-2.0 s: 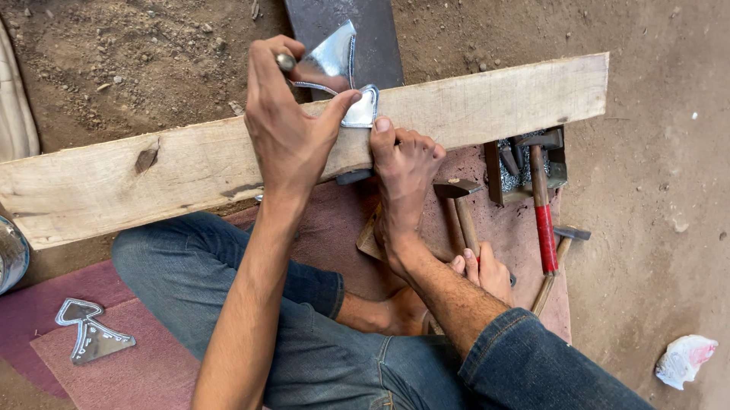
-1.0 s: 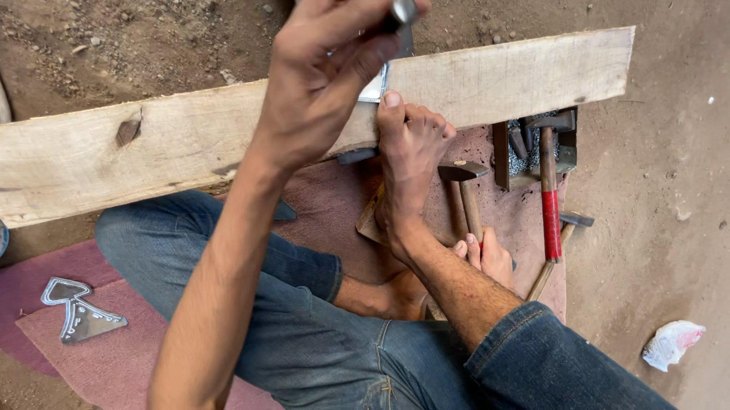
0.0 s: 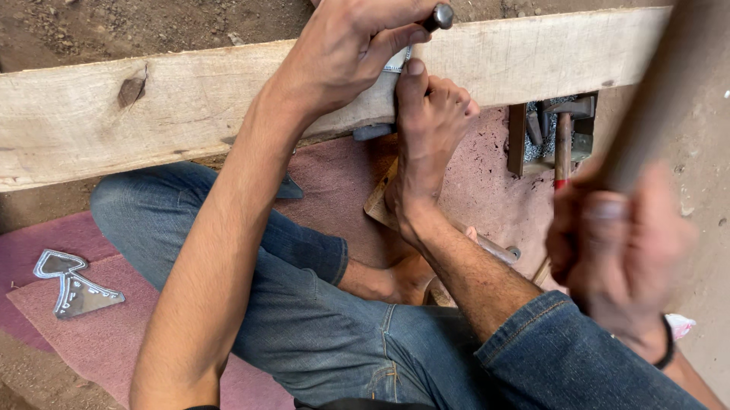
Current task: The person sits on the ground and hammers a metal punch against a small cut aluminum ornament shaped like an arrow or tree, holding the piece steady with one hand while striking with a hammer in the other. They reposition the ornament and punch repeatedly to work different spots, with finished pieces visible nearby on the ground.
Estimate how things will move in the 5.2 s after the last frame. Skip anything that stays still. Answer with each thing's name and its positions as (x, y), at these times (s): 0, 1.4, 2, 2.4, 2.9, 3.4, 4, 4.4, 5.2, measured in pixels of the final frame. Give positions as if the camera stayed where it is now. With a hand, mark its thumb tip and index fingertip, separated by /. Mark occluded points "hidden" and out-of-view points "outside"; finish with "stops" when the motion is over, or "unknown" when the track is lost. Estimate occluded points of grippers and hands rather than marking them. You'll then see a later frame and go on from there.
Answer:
shiny arrow-shaped aluminum ornament: (398, 59) (398, 59) (398, 59) (398, 59) (398, 59) (398, 59) (398, 59) (398, 59) (377, 14)
steel punch: (436, 20) hidden hidden (447, 29) (441, 28) (441, 31) (448, 33) (453, 35) outside
cross-peen hammer with red-gripped wooden handle: (656, 97) (646, 109) (582, 94) (566, 86) (584, 82) (675, 101) (560, 87) (657, 99) (495, 195)
right hand: (594, 206)/(565, 200) (589, 162)/(564, 167) (567, 171)/(549, 178) (565, 163)/(546, 171) (568, 166)/(548, 182) (622, 186)/(580, 186) (572, 169)/(552, 179) (594, 176)/(560, 181) (418, 99)/(418, 77)

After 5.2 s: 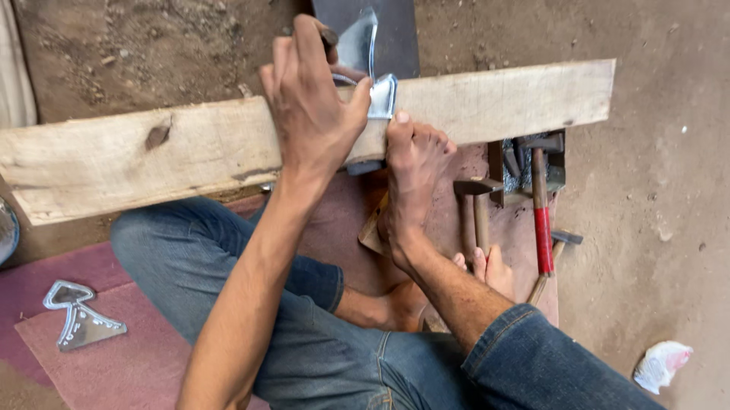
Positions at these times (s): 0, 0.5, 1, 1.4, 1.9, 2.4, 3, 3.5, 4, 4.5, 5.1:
shiny arrow-shaped aluminum ornament: (367, 68) (387, 64) (395, 83) stops
steel punch: (327, 40) (329, 18) (380, 35) (393, 70) (401, 68) (406, 67) (403, 68) (403, 69) (393, 75) (384, 76) (395, 71)
cross-peen hammer with red-gripped wooden handle: (481, 222) (481, 222) (480, 222) (487, 219) (552, 137) (551, 117) (532, 112) (515, 116) (476, 125) (482, 130) (582, 122)
left hand: (369, 75)/(329, 38) (371, 64)/(341, 22) (382, 59)/(387, 33) (390, 85)/(403, 67) (388, 78)/(406, 56) (385, 79)/(405, 53) (381, 78)/(404, 54) (378, 80)/(402, 55) (381, 77)/(397, 57) (381, 86)/(388, 70) (380, 82)/(399, 59)
right hand: (407, 137)/(406, 118) (391, 131)/(392, 109) (397, 128)/(396, 108) (397, 128)/(399, 107) (529, 233)/(517, 219) (515, 200)/(506, 196) (510, 187)/(497, 192) (510, 182)/(496, 195) (500, 185)/(488, 198) (494, 193)/(485, 201) (543, 197)/(520, 194)

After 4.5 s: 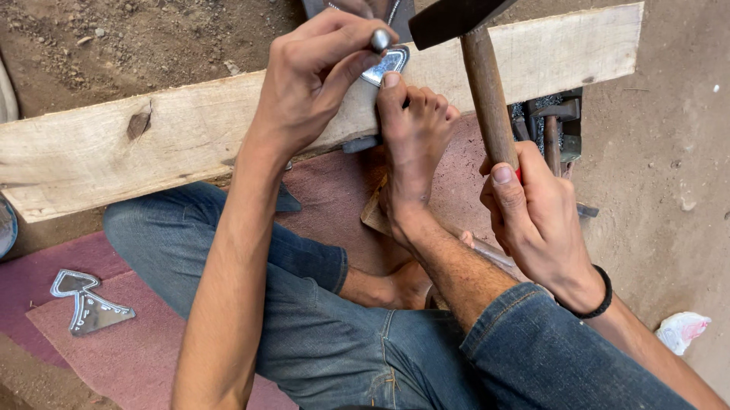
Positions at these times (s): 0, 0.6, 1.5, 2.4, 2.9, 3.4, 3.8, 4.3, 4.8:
shiny arrow-shaped aluminum ornament: (390, 57) (390, 57) (390, 57) (402, 38) (407, 40) (410, 42) stops
steel punch: (379, 42) (392, 37) (393, 38) (345, 50) (356, 62) (349, 61) (378, 6) (397, 45) (404, 36)
cross-peen hammer with red-gripped wooden handle: (488, 99) (600, 85) (555, 89) (481, 192) (481, 192) (481, 193) (483, 194) (482, 193) (509, 141)
left hand: (376, 54)/(384, 36) (376, 50)/(395, 22) (371, 51)/(389, 29) (364, 67)/(355, 46) (381, 83)/(372, 51) (379, 78)/(363, 51) (368, 25)/outside (388, 56)/(406, 36) (384, 44)/(406, 25)
right hand: (501, 167)/(491, 177) (554, 171)/(529, 168) (526, 162)/(508, 166) (393, 107)/(393, 80) (388, 111)/(392, 86) (389, 111)/(391, 90) (392, 104)/(394, 93) (401, 111)/(402, 85) (514, 204)/(508, 202)

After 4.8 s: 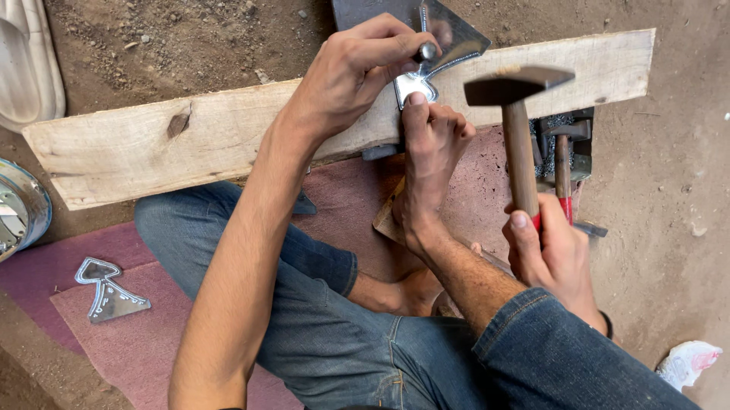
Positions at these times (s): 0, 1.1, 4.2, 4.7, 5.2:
steel punch: (424, 54) (424, 52) hidden (444, 63) (443, 65)
cross-peen hammer with red-gripped wooden handle: (520, 157) (503, 110) (614, 111) (561, 100) (566, 113)
right hand: (523, 218)/(517, 217) (529, 176)/(518, 190) (570, 176)/(553, 188) (568, 174)/(558, 186) (580, 190)/(568, 218)

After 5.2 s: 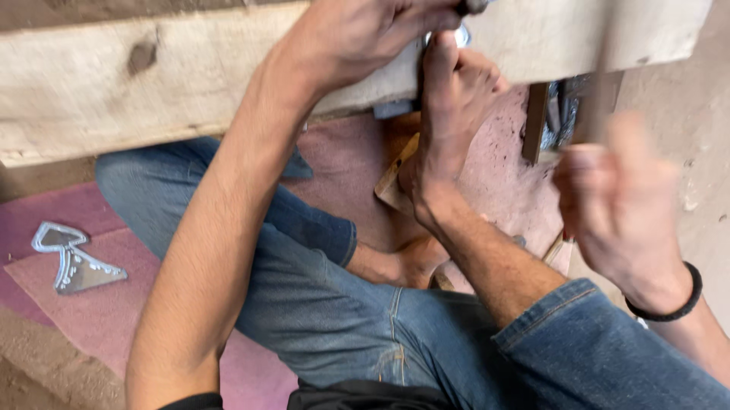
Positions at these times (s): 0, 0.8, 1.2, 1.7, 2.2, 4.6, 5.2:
shiny arrow-shaped aluminum ornament: (461, 33) outside outside stops
steel punch: (470, 6) outside outside (460, 5) outside hidden outside
cross-peen hammer with red-gripped wooden handle: (602, 74) (502, 184) (501, 183) (503, 185) (552, 169) (623, 83) (562, 167)
left hand: (442, 21)/(447, 16) (416, 25)/outside outside (455, 24)/(474, 4) (441, 10)/outside unknown
right hand: (607, 163)/(585, 192) (420, 61)/(433, 27) (424, 65)/(430, 47) (427, 60)/(439, 23) (464, 105)/(479, 86) (590, 160)/(571, 173) (460, 61)/(472, 47)

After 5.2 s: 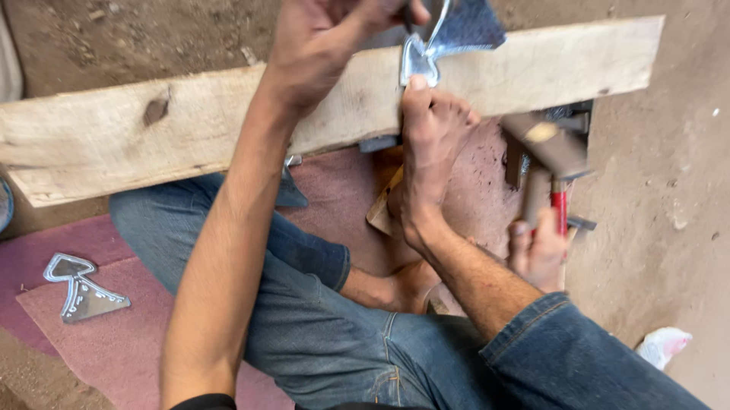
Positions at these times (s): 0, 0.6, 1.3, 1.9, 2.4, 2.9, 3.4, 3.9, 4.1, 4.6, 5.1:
shiny arrow-shaped aluminum ornament: (445, 38) (447, 33) outside (401, 87) (405, 91) (397, 88) stops
steel punch: (408, 16) (321, 26) outside outside outside (338, 4) outside (416, 43) (417, 44) (425, 44) (426, 40)
cross-peen hammer with red-gripped wooden handle: (536, 191) (490, 188) (484, 187) (487, 183) (473, 171) (474, 179) (482, 188) (509, 152) (495, 147) (675, 125) (576, 107)
left hand: outside/(414, 3) (375, 4)/(333, 13) outside (374, 6)/outside (406, 8)/(349, 7) (393, 33)/(347, 25) outside (416, 60)/(435, 39) (408, 58)/(428, 38) (418, 54)/(439, 34) (415, 55)/(435, 33)
right hand: (437, 99)/(448, 87) (398, 92)/(393, 66) (382, 97)/(383, 72) (389, 89)/(401, 62) (469, 185)/(470, 190) (475, 197)/(476, 205) (483, 216)/(478, 228) (509, 224)/(496, 222) (498, 217)/(487, 214) (599, 239)/(572, 218) (556, 214)/(537, 208)

